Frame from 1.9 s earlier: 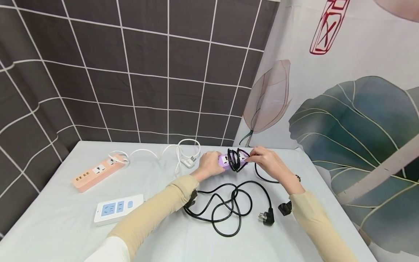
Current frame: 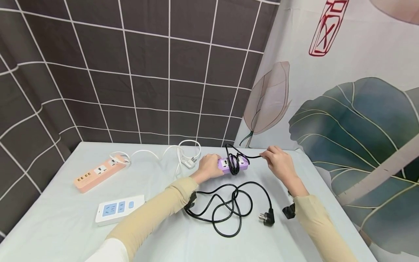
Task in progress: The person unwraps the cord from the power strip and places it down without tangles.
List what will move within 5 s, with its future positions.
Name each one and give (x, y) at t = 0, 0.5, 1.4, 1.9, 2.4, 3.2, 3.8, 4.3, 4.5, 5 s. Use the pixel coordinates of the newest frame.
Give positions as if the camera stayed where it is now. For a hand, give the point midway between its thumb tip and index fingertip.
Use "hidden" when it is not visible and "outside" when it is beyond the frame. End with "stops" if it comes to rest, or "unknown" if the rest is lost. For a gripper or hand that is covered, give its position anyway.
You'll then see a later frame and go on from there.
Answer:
right hand: (267, 155) (272, 158) (278, 172) (275, 176) (269, 180) (252, 171) (241, 167) (241, 170) (241, 171) (245, 172)

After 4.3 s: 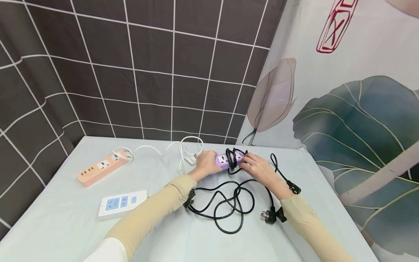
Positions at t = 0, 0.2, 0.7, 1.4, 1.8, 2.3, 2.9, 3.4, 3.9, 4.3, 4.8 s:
right hand: (244, 168) (244, 169) (247, 170) (257, 166) (260, 163) (261, 160) (263, 157) (270, 158) (276, 164) (279, 171) (274, 173)

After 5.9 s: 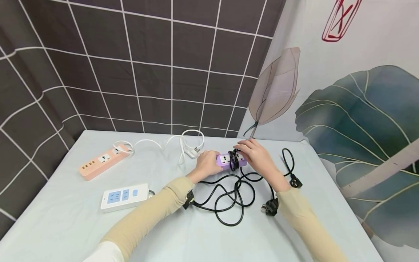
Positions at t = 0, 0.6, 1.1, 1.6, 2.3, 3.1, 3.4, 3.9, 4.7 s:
purple power strip with black cord: (231, 160) (229, 158) (227, 154) (226, 155) (225, 154) (224, 153) (226, 154) (228, 158) (230, 159)
left hand: (224, 163) (222, 161) (220, 158) (220, 159) (218, 158) (217, 158) (220, 158) (221, 160) (223, 162)
right hand: (240, 150) (240, 152) (254, 153) (262, 149) (274, 152) (277, 159) (268, 155) (244, 147) (243, 153)

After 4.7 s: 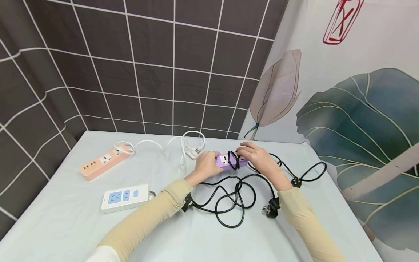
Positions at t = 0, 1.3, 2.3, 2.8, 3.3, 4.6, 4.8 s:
right hand: (244, 155) (258, 158) (267, 156) (256, 157) (259, 156) (271, 149) (275, 150)

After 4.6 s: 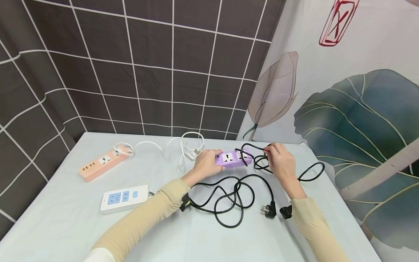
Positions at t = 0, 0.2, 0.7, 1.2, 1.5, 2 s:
purple power strip with black cord: (233, 158) (232, 156) (228, 153) (228, 157) (223, 157) hidden
left hand: (226, 160) (225, 159) (222, 157) (221, 160) (217, 160) unknown
right hand: (269, 149) (273, 150) (288, 154) (299, 154) (303, 157) unknown

